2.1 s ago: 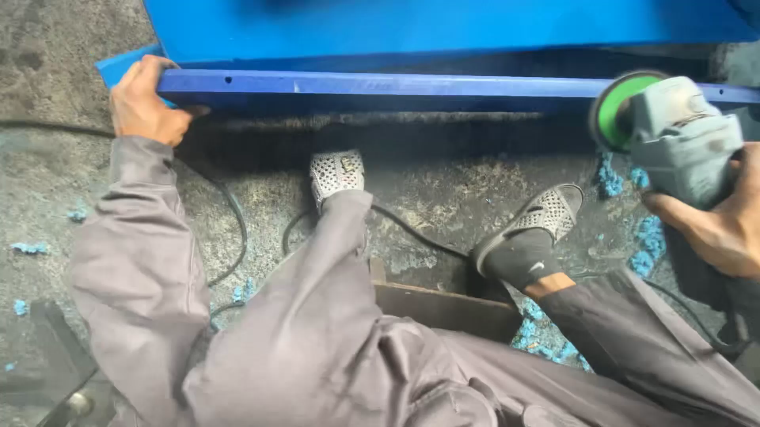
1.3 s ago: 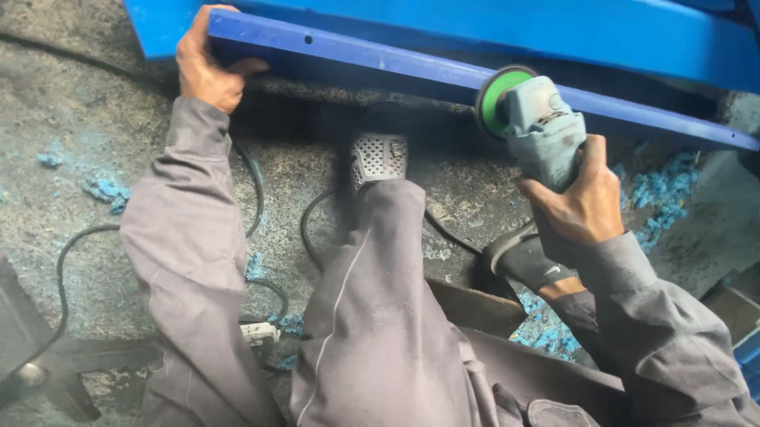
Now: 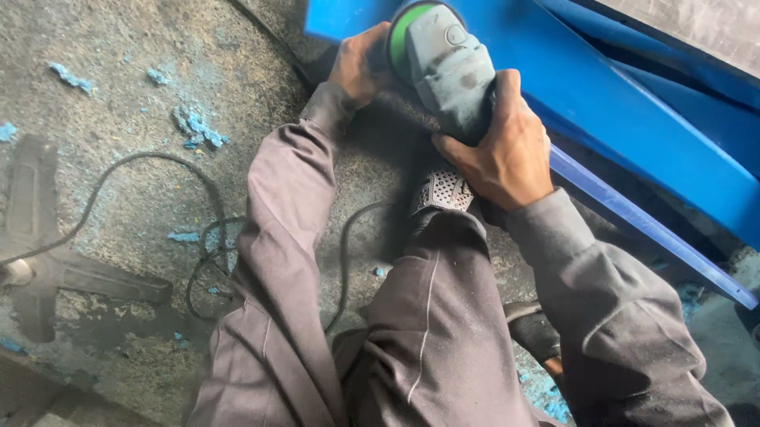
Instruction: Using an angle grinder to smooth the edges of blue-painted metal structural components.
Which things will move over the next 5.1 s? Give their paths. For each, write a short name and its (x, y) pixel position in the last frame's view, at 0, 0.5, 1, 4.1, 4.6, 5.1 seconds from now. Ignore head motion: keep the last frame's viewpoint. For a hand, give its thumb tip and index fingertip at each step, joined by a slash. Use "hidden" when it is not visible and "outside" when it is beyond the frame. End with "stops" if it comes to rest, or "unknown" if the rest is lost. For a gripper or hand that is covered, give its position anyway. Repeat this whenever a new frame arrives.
angle grinder with green disc: (455, 81) (618, 210) (460, 110) hidden (612, 369) (630, 374)
long dark blue bar with holes: (564, 168) (551, 139) (542, 142) (389, 111) (461, 121) (535, 169)
left hand: (407, 77)/(407, 37) (369, 64)/(378, 24) (374, 67)/(375, 28) (339, 34)/outside (422, 109)/(443, 57) (510, 183)/(554, 146)
right hand: (441, 140)/(499, 95) (587, 224)/(639, 221) (459, 167)/(512, 120) unknown

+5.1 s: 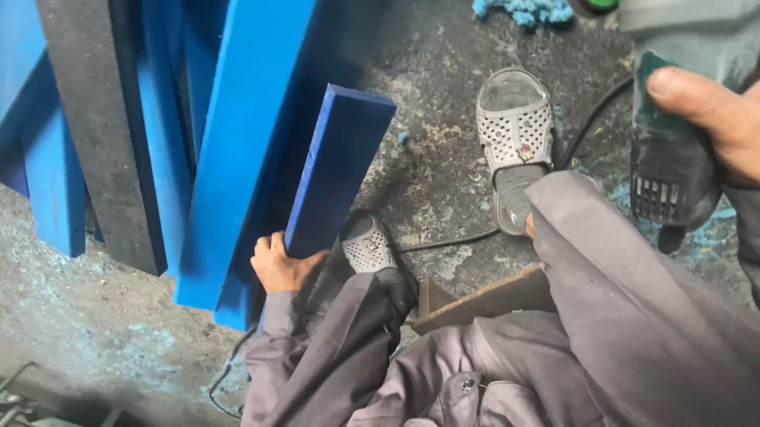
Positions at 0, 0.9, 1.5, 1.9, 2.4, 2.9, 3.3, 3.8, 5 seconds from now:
angle grinder with green disc: (683, 83) (572, 55) (463, 94) (531, 78) (535, 78) (346, 207) (516, 2) (358, 193) (470, 53)
long dark blue bar with holes: (315, 219) (313, 269) (312, 273) (312, 235) (328, 218) (336, 213) stops
left hand: (322, 264)/(282, 236) (319, 289)/(301, 277) (320, 291)/(302, 278) (316, 249)/(300, 236) (336, 231)/(317, 216) (336, 231)/(319, 221) (334, 235)/(318, 227) (340, 236)/(318, 225) (334, 233)/(317, 225)
right hand: (670, 106)/(669, 74) (564, 120)/(579, 22) (469, 134)/(473, 78) (522, 123)/(528, 46) (514, 124)/(560, 48) (392, 228)/(352, 173) (504, 50)/outside (392, 218)/(368, 160) (471, 100)/(494, 29)

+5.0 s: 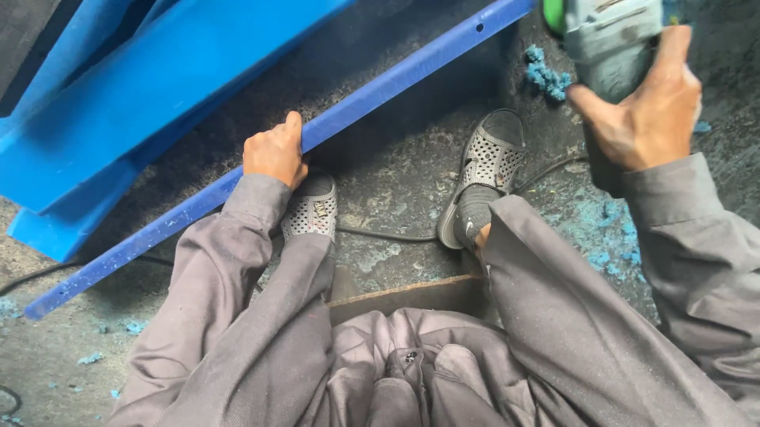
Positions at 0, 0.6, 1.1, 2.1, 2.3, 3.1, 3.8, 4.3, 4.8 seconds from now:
angle grinder with green disc: (612, 59) (649, 37) (635, 43) (716, 112) (749, 129) (605, 75) (371, 115) (503, 60) (364, 110)
long dark blue bar with holes: (315, 133) (313, 129) (311, 125) (335, 134) (333, 134) (345, 97) (322, 102) (342, 87) (319, 98)
left hand: (300, 156)/(293, 134) (298, 154)/(286, 134) (301, 149)/(286, 131) (251, 207)/(239, 170) (238, 217)/(228, 190) (262, 185)/(247, 159) (246, 186)/(229, 169) stops
right hand: (579, 95)/(645, 53) (607, 57)/(677, 14) (599, 57)/(662, 18) (670, 138)/(733, 114) (710, 153)/(714, 141) (567, 122)/(641, 75) (397, 161)/(404, 99) (489, 104)/(537, 51) (383, 157)/(389, 101)

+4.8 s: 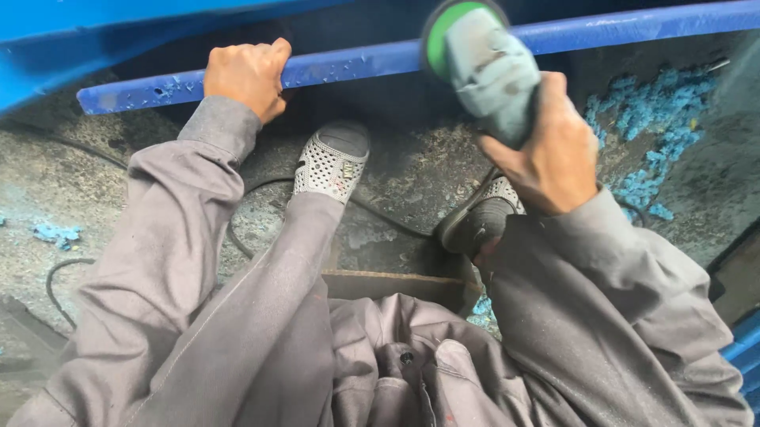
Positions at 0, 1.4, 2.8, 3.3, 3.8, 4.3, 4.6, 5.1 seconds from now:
angle grinder with green disc: (499, 85) outside outside (669, 69) (490, 63) (357, 94) (258, 105) (210, 94)
long dark blue bar with holes: (410, 57) (407, 52) (464, 45) (481, 21) (418, 22) (397, 41) (351, 55) (360, 65)
left hand: (278, 91)/(276, 67) (276, 96)/(261, 73) (264, 88)/(259, 65) (197, 75)/(181, 38) (206, 77)/(175, 57) (204, 83)/(186, 59) (206, 70)/(186, 53) (208, 53)/(200, 37)
right hand: (481, 138)/(534, 89) (738, 105)/outside outside (622, 121)/(719, 75) (468, 109)/(521, 65) (356, 138)/(381, 81) (276, 150)/(278, 87) (236, 140)/(228, 78)

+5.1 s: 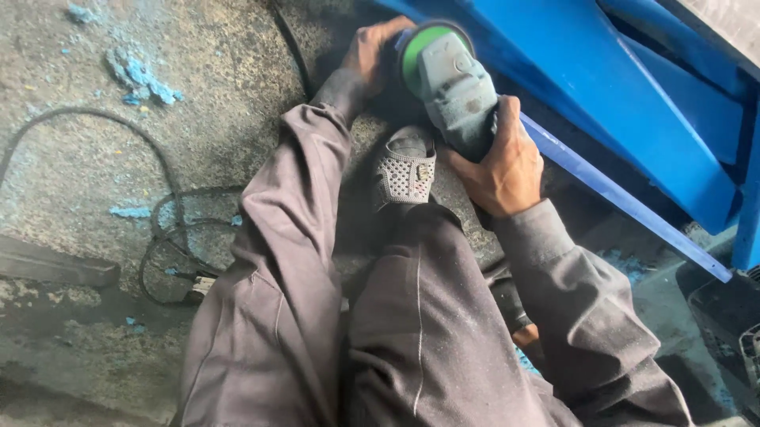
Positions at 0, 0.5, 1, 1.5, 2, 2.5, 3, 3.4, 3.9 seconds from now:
angle grinder with green disc: (458, 101) (458, 103) (495, 117) (536, 149) (561, 182) (489, 112) (644, 244) (632, 230) (566, 160)
long dark blue bar with holes: (558, 152) (557, 151) (570, 149) (580, 143) (591, 156) (562, 141) (571, 147) (584, 153) (580, 149)
left hand: (413, 43)/(418, 27) (407, 44)/(409, 28) (404, 57)/(405, 33) (399, 54)/(401, 27) (402, 53)/(401, 29) (390, 35)/(397, 21) (397, 46)/(398, 11) (406, 32)/outside (434, 40)/(463, 32)
right hand: (443, 151)/(495, 104) (440, 147)/(492, 106) (470, 159)/(529, 128) (510, 182)/(565, 160) (526, 203)/(580, 186) (472, 160)/(527, 129) (614, 254)/(649, 264) (605, 238)/(643, 246) (540, 190)/(587, 179)

